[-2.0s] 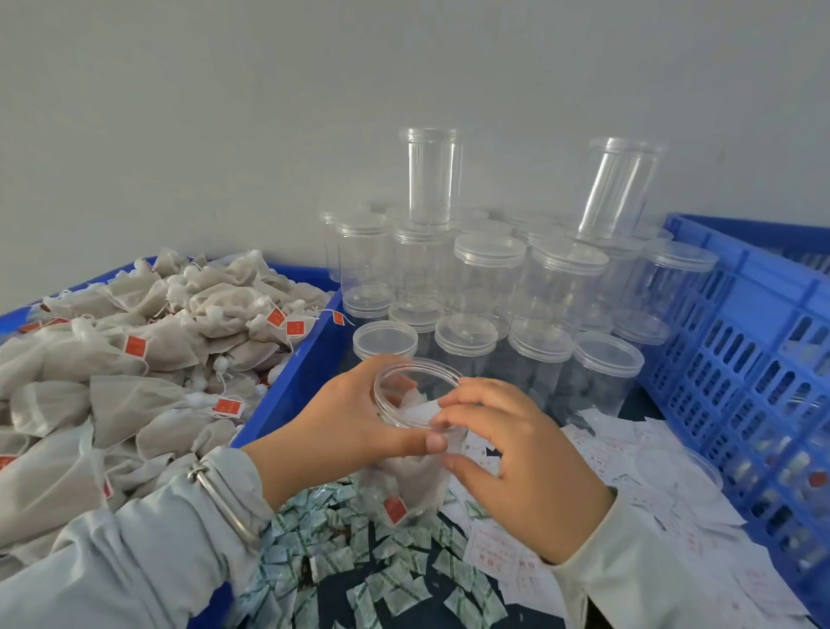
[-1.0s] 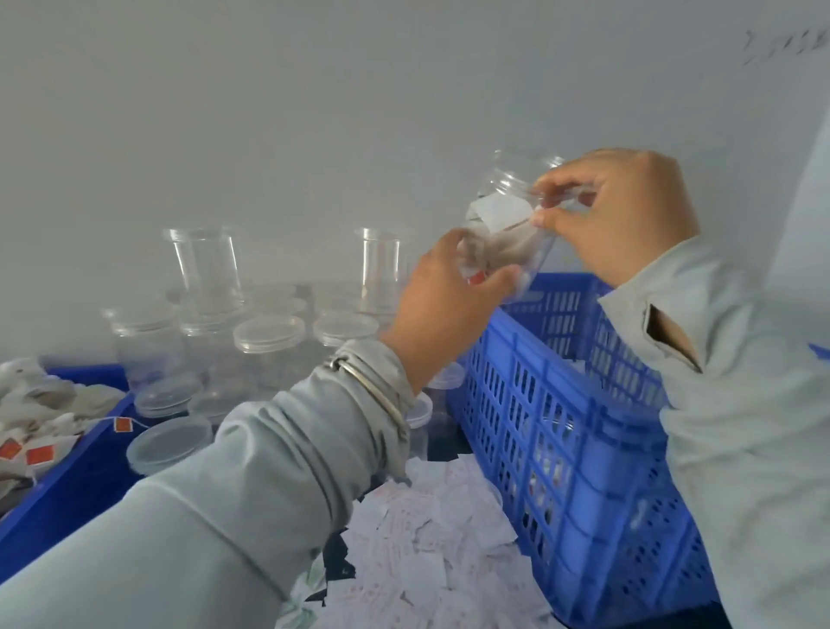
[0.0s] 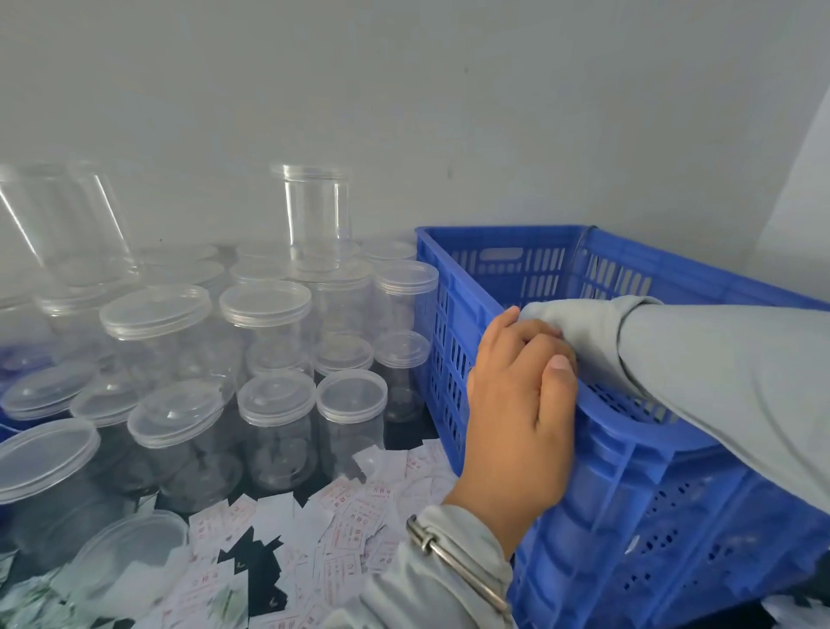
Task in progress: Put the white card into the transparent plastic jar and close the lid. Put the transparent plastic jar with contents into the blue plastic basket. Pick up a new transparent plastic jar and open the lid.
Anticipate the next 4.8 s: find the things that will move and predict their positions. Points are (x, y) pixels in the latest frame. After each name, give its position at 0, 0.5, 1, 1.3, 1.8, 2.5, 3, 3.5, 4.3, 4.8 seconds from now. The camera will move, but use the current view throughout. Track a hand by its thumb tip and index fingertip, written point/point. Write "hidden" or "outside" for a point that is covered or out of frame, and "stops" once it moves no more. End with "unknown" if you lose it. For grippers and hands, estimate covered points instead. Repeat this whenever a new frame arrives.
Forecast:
transparent plastic jar: (274, 348) (274, 348) (274, 348) (269, 342) outside outside (153, 560) (238, 524) outside outside
clear plastic lid: (266, 301) (266, 301) (266, 301) (266, 299) outside outside outside outside hidden hidden
left hand: (550, 353)/(576, 376) (549, 369)/(556, 334) (59, 565)/(90, 548) (1, 581)/(13, 585) outside outside/(43, 546) outside/(43, 582) outside/(21, 578) (4, 586)/(29, 550) outside

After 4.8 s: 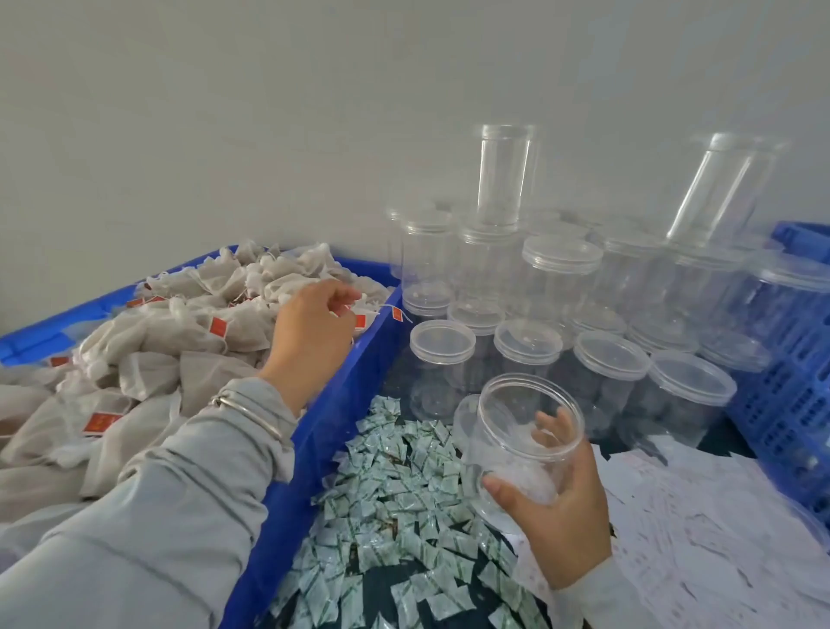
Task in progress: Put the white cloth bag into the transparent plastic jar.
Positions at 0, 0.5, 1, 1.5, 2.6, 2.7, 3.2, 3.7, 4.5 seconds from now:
transparent plastic jar: (521, 450) (437, 463) (453, 465) (454, 465) (438, 470) (437, 470) (442, 467) (445, 467) (454, 466)
white cloth bag with red tag: hidden (329, 332) (447, 336) (439, 425) (438, 481) (438, 482) (440, 479) (442, 480) (454, 492)
white cloth bag with red tag: hidden hidden hidden hidden (354, 322) (354, 322) (353, 327) (334, 317) (449, 431)
left hand: (340, 307)/(359, 294) (330, 341)/(338, 337) (419, 312)/(428, 322) (459, 403)/(450, 390) (359, 348)/(357, 334) (358, 347)/(355, 337) (328, 314)/(337, 297) (322, 286)/(327, 288) (452, 405)/(461, 405)
right hand: (477, 493)/(537, 411) (391, 524)/(454, 418) (403, 514)/(464, 432) (409, 517)/(475, 421) (395, 530)/(470, 419) (394, 531)/(469, 420) (401, 538)/(469, 424) (401, 530)/(471, 420) (405, 516)/(480, 420)

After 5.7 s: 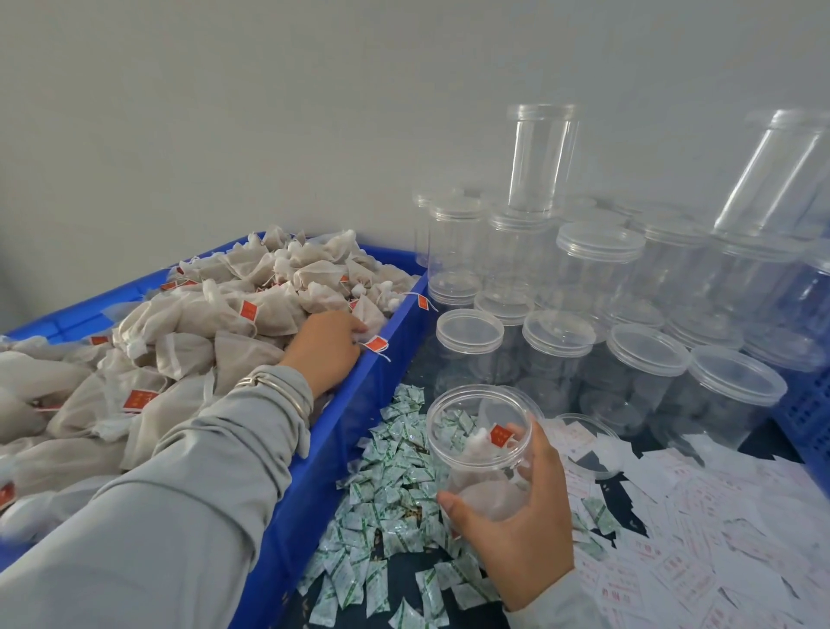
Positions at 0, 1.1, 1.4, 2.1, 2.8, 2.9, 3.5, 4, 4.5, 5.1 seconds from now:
white cloth bag with red tag: (366, 318) (470, 423) (471, 438) (468, 462) (462, 466) (463, 467) hidden hidden hidden hidden
white cloth bag with red tag: hidden hidden (285, 308) (284, 298) (407, 321) (437, 340) (479, 439) (469, 456) (476, 454) (476, 454)
white cloth bag with red tag: hidden hidden hidden hidden hidden hidden (335, 340) (341, 341) (345, 342) (407, 323)
left hand: (349, 336)/(362, 322) (444, 385)/(489, 403) (451, 374)/(481, 380) (283, 323)/(288, 291) (413, 290)/(415, 293) (439, 311)/(445, 317) (500, 410)/(496, 416) (333, 285)/(351, 286) (318, 341)/(326, 331) (386, 299)/(407, 288)
right hand: (435, 514)/(507, 412) (436, 509)/(507, 411) (426, 522)/(492, 413) (438, 517)/(504, 412) (424, 518)/(495, 416) (426, 518)/(494, 416) (431, 516)/(492, 428) (425, 521)/(491, 416) (425, 514)/(497, 416) (430, 516)/(500, 415)

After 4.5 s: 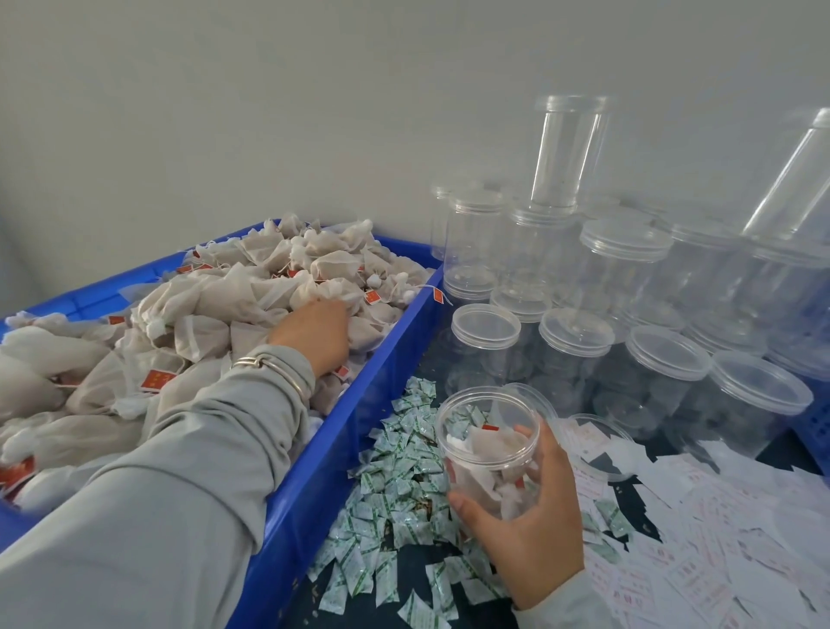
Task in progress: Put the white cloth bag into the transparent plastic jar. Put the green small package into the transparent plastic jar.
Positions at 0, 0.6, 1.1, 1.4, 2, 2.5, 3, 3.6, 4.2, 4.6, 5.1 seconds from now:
transparent plastic jar: (490, 454) (489, 455) (494, 463) (494, 460) (540, 441) (532, 442) (524, 443) (521, 444) stops
white cloth bag with red tag: (361, 332) (429, 314) (516, 434) (505, 452) (544, 444) (537, 446) (529, 447) (526, 447) (525, 448) (525, 446) (523, 454)
small green packet: hidden hidden hidden hidden hidden hidden hidden hidden (439, 472) (478, 363) (504, 433)
left hand: (332, 330)/(340, 320) (405, 290)/(428, 279) (490, 415)/(513, 413) (499, 425)/(529, 425) (412, 450)/(431, 480) (410, 460)/(430, 471) (420, 458)/(433, 464) (415, 461)/(444, 460) (412, 464)/(424, 457) (475, 347)/(487, 349) (540, 413)/(536, 362)
right hand: (438, 507)/(514, 412) (445, 510)/(517, 411) (440, 507)/(511, 424) (436, 500)/(521, 413) (475, 473)/(567, 413) (470, 475)/(557, 411) (465, 480)/(548, 414) (462, 481)/(547, 413) (463, 481)/(546, 413) (461, 480)/(545, 413) (460, 486)/(538, 410)

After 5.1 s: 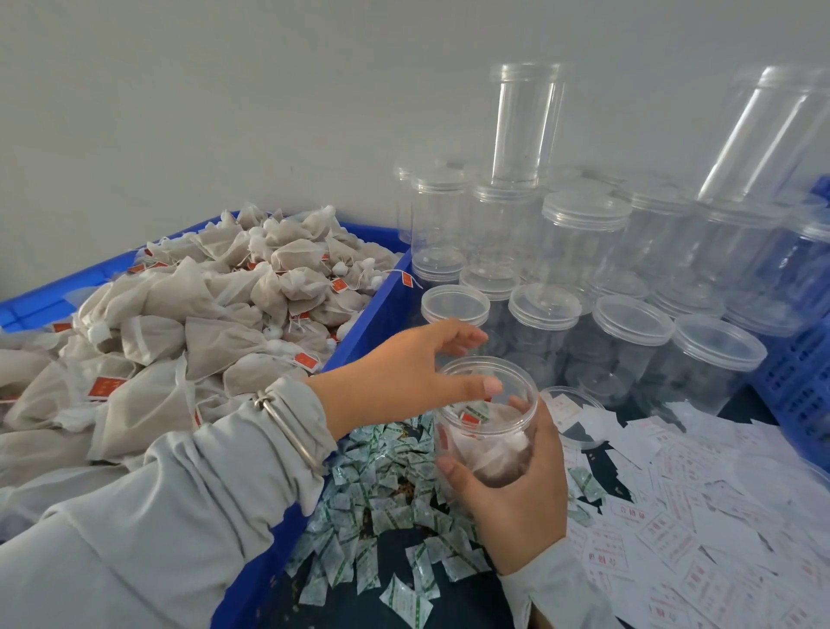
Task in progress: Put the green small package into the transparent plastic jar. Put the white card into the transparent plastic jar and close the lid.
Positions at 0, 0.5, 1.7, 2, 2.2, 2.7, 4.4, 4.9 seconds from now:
transparent plastic jar: (486, 423) (482, 414) (463, 405) (467, 410) (466, 408) (462, 407) outside hidden
white cloth bag with red tag: (493, 431) (487, 424) (466, 410) (467, 414) (466, 412) (462, 411) outside hidden
white card: hidden hidden (555, 448) (582, 370) (508, 376) (489, 390) hidden hidden
left hand: (507, 388)/(502, 338) (514, 446)/(509, 356) (501, 428)/(478, 343) (501, 436)/(486, 348) (494, 439)/(487, 350) (492, 439)/(479, 352) outside unknown
right hand: (433, 467)/(508, 386) (492, 410)/(503, 371) (562, 445)/(552, 461) (605, 379)/(605, 360) (534, 364)/(520, 349) (519, 402)/(482, 392) outside unknown

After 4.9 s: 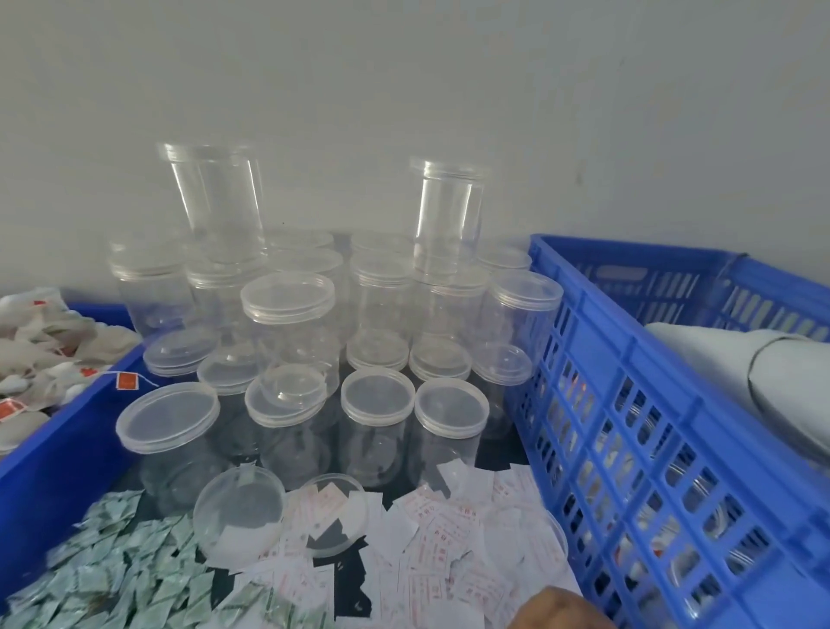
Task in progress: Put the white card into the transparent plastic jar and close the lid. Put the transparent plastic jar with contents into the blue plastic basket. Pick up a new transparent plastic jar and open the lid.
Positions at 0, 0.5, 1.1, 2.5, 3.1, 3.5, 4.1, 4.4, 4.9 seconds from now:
transparent plastic jar: (446, 214) (446, 214) (441, 217) outside (218, 591) (307, 526) (249, 555) (234, 564) (140, 613)
clear plastic lid: (450, 169) (450, 169) (447, 171) (75, 594) outside outside (43, 582) (37, 591) outside

